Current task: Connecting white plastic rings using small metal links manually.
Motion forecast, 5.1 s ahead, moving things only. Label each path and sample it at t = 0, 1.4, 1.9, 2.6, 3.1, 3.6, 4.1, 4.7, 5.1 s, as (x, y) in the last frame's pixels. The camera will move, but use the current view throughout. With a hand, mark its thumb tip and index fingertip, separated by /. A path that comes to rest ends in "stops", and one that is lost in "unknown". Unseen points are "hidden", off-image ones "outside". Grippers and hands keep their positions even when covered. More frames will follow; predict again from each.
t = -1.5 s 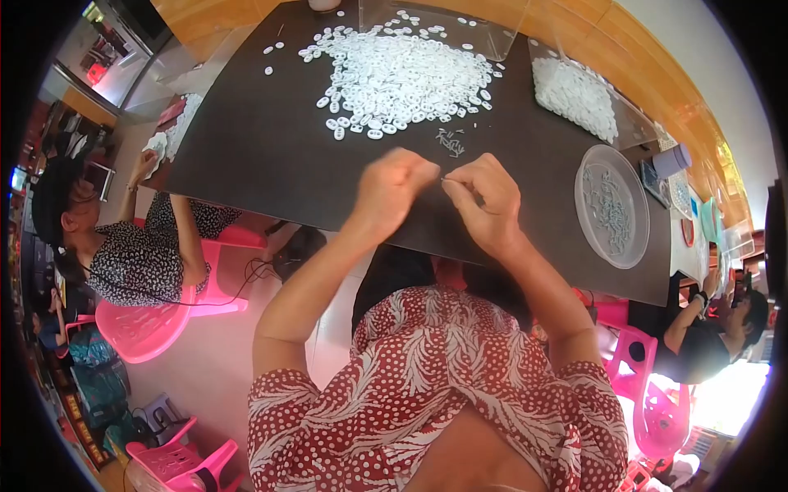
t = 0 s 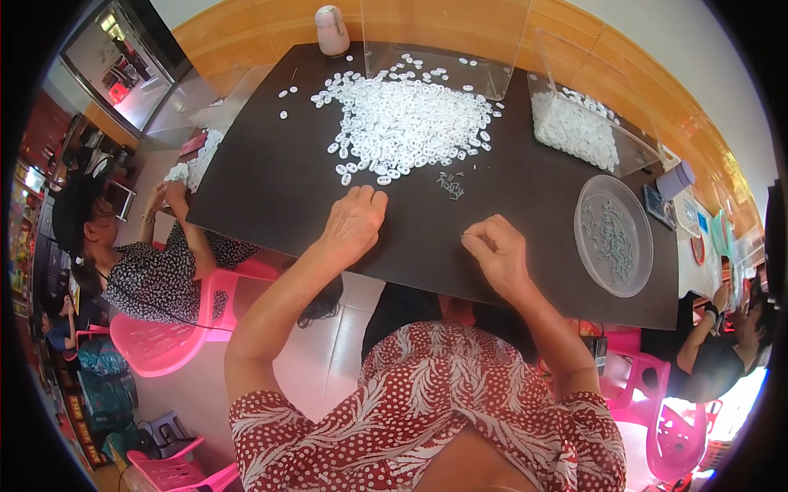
white plastic oval ring: hidden (442, 236) (441, 237) (439, 240) (438, 244) (439, 241) (434, 221) (395, 226) (386, 222)
white plastic two-hole oval piece: (383, 180) (383, 180) (383, 180) (383, 180) (383, 180) (383, 180) (383, 180) (384, 179) (398, 193)
small metal link: (462, 235) (447, 240) (446, 241) (443, 244) (442, 238) (440, 232) (439, 226) (405, 228) (398, 223)
left hand: (377, 210)/(378, 207) (439, 233)/(442, 233) (438, 235)/(441, 235) (436, 239)/(439, 239) (437, 245)/(440, 245) (435, 242)/(440, 242) (432, 220)/(436, 222) (393, 226)/(398, 225) (386, 221)/(390, 221)
right hand: (469, 239)/(473, 238) (455, 244)/(456, 243) (453, 246)/(455, 245) (451, 249)/(452, 248) (449, 250)/(450, 251) (449, 245)/(453, 250) (446, 229)/(448, 228) (401, 182)/(394, 177) (408, 200)/(400, 197)

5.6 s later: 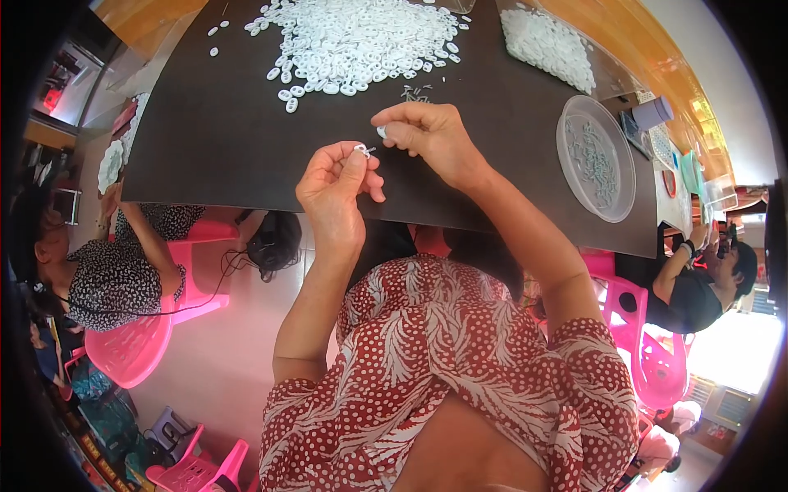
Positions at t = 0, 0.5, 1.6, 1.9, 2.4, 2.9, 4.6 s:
white plastic oval ring: (366, 151) (381, 152) (387, 157) stops
white plastic two-hole oval piece: (382, 132) (405, 144) (407, 148) (404, 150) stops
small metal link: (376, 151) (391, 153) (395, 157) stops
right hand: (390, 133)/(379, 124) (408, 140)/(398, 139) (413, 149)/(407, 143) (411, 150)/(405, 145) (412, 154)/(407, 147) (415, 155)/(409, 144) (414, 155)/(405, 150)

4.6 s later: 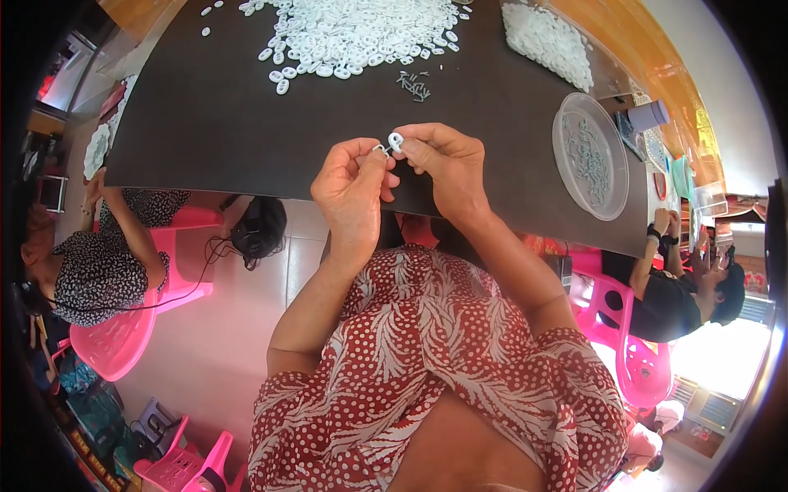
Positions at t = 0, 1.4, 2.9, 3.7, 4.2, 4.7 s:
white plastic oval ring: (379, 150) (386, 144) (449, 157) (437, 158) (435, 161) (425, 156)
white plastic two-hole oval piece: (395, 141) (394, 146) (450, 146) (436, 149) (434, 155) (426, 152)
left hand: (378, 149)/(378, 143) (379, 144)/(381, 133) (440, 150)/(439, 131) (421, 150)/(424, 137) (417, 159)/(421, 144) (411, 154)/(416, 144)
right hand: (408, 143)/(399, 138) (401, 161)/(404, 135) (446, 165)/(465, 138) (434, 164)/(452, 137) (432, 163)/(452, 144) (427, 155)/(438, 143)

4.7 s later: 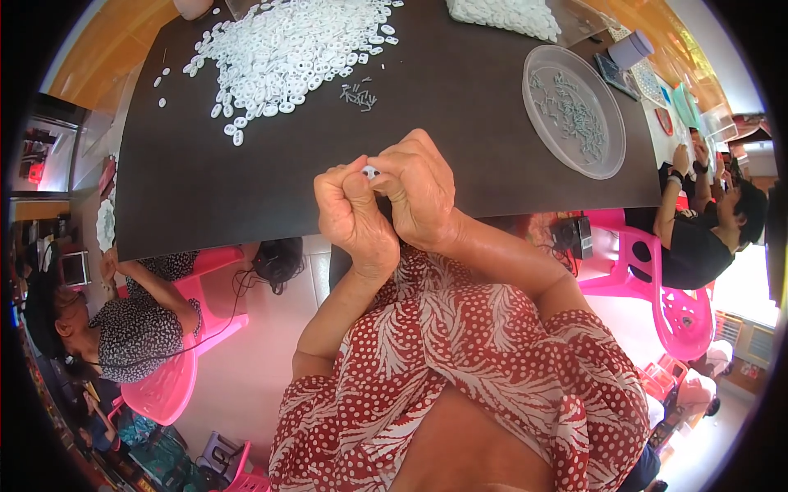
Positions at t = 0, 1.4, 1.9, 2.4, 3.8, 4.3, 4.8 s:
white plastic oval ring: hidden hidden (392, 47) (336, 125) (315, 163) (326, 165) (332, 168)
left hand: (354, 179)/(361, 165) (367, 129)/(375, 97) (330, 109)/(333, 90) (333, 137)/(333, 128) (306, 165)/(309, 159) (322, 163)/(328, 159) (331, 168)/(335, 164)
right hand: (375, 172)/(378, 159) (406, 20)/(398, 17) (396, 48)/(399, 49) (353, 137)/(349, 129) (376, 114)/(368, 116) (347, 156)/(346, 142) (346, 165)/(348, 150)

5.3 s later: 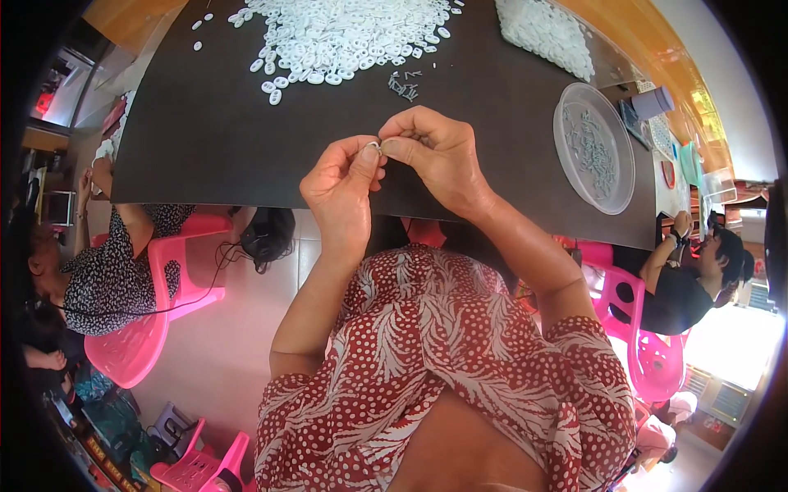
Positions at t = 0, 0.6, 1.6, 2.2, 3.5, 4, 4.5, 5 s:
white plastic oval ring: (373, 146) (378, 146) (365, 136) (388, 132) (390, 147) (392, 146) (393, 145) (399, 153)
small metal link: (380, 149) hidden (375, 134) (395, 134) (398, 144) (400, 143) hidden hidden
white plastic two-hole oval piece: hidden hidden (447, 33) (402, 132) (405, 133) (405, 135) (398, 141) (400, 145)
left hand: (371, 145)/(377, 141) (375, 148)/(380, 143) (360, 135)/(362, 130) (384, 134)/(386, 126) (391, 148)/(390, 138) (394, 149)/(393, 136) (395, 147)/(390, 129) (388, 142)/(389, 130)
right hand: (389, 144)/(388, 140) (391, 147)/(395, 146) (450, 37)/(452, 35) (409, 136)/(413, 130) (416, 132)/(409, 129) (416, 138)/(411, 128) (410, 146)/(405, 136) (409, 157)/(406, 133)

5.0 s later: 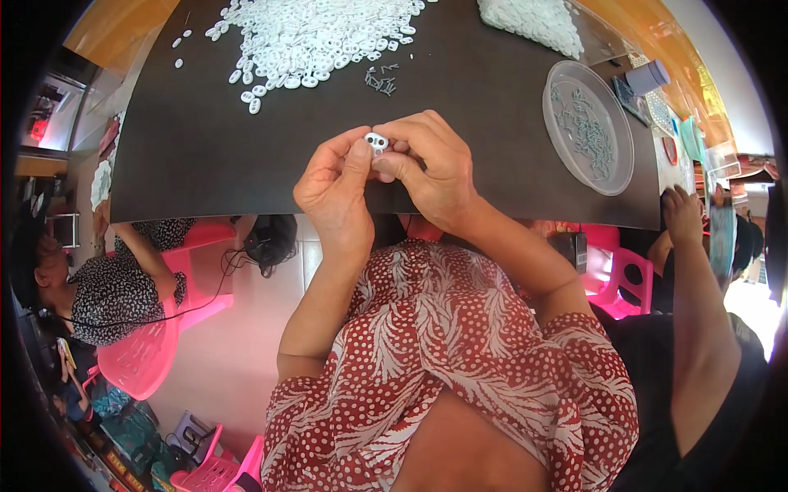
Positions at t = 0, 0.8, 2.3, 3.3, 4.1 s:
left hand: (363, 140)/(365, 128) (361, 157)/(362, 142) (335, 118)/(335, 105) (312, 123)/(314, 111) (312, 123)/(314, 114)
right hand: (389, 153)/(382, 129) (378, 165)/(386, 140) outside (405, 68)/(403, 63) (399, 68)/(401, 66)

